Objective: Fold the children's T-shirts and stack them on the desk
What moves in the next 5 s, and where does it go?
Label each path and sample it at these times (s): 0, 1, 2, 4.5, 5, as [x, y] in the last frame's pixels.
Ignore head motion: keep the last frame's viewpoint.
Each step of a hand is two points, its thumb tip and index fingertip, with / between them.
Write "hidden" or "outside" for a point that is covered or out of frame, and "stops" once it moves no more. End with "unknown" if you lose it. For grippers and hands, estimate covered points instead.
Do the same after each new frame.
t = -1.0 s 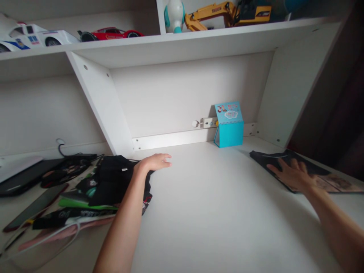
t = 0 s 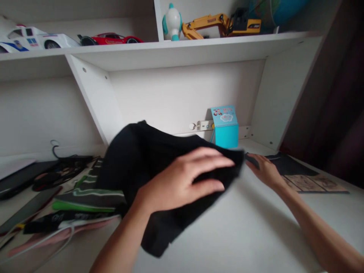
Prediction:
black T-shirt with colourful print: [159, 171] [190, 184] [219, 190] [211, 210] [227, 208]
left hand: [210, 178]/[217, 161] [163, 134]/[163, 133] [117, 82]/[113, 77] [145, 157]/[143, 157] [179, 140]/[179, 140]
right hand: [248, 163]/[248, 156] [243, 164]/[245, 164] [299, 52]/[290, 61] unknown

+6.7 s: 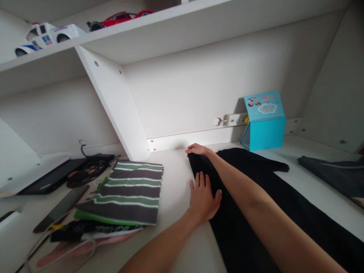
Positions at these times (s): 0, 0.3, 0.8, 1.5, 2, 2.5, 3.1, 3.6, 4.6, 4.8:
black T-shirt with colourful print: [259, 216] [255, 214] [246, 216] [247, 220] [246, 219] [249, 239] [256, 256] [250, 251] outside [257, 239]
left hand: [220, 190]/[208, 175] [213, 184]/[204, 170] [207, 180]/[199, 168] [209, 182]/[204, 170] [209, 185]/[209, 168] [203, 181]/[199, 162] [203, 181]/[202, 166] [229, 234]/[227, 203] unknown
right hand: [185, 152]/[188, 155] [186, 151]/[187, 150] [186, 157]/[187, 153] [233, 153]/[234, 149] [246, 138]/[247, 139] [207, 156]/[209, 156] outside outside/[254, 227] unknown

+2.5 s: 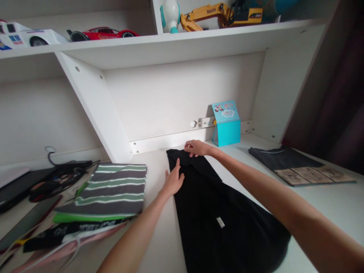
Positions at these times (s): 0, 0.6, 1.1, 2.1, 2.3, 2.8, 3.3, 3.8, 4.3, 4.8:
black T-shirt with colourful print: [213, 209] [214, 213] [213, 215] [226, 227] [215, 202] [204, 193] [205, 169] [209, 200] [206, 191] [220, 201]
left hand: [182, 174]/[178, 158] [182, 174]/[181, 163] [200, 207]/[199, 185] unknown
right hand: [184, 152]/[186, 153] [260, 245]/[257, 238] [233, 229]/[216, 199] outside/[282, 266] [220, 169]/[219, 169] [209, 159]/[210, 157] [219, 144]/[218, 141] [234, 189]/[221, 188] [212, 172]/[205, 168] [240, 230]/[237, 223]

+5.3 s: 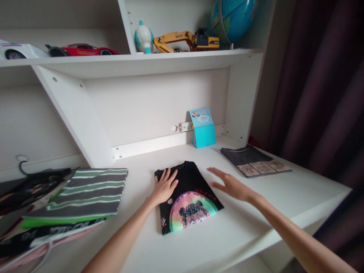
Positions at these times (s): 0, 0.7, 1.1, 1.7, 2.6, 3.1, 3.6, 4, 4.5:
black T-shirt with colourful print: [187, 197] [187, 197] [189, 193] [214, 178] [253, 161] stops
green and grey striped T-shirt: [88, 193] [88, 193] [88, 193] [88, 193] [88, 193] [94, 195] [102, 187] [180, 189] [173, 195]
left hand: [178, 181]/[177, 171] [249, 171]/[244, 166] [172, 174]/[167, 174] [193, 178]/[191, 168] [216, 181]/[214, 168] [90, 183]/[81, 183] [119, 163]/[121, 165] [191, 209]/[189, 214] [163, 206]/[163, 213]
right hand: [214, 185]/[209, 171] [265, 158]/[270, 157] [204, 180]/[206, 179] [219, 164]/[214, 158] unknown

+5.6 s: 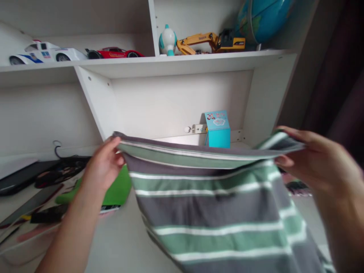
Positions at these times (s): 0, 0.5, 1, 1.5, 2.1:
green and grey striped T-shirt: [219, 209] [178, 148] [201, 199] [201, 199] [192, 202]
right hand: [263, 131]/[257, 142] [260, 132]/[261, 139] [247, 186]/[246, 188] [213, 205]/[205, 193] [218, 152]/[219, 152]

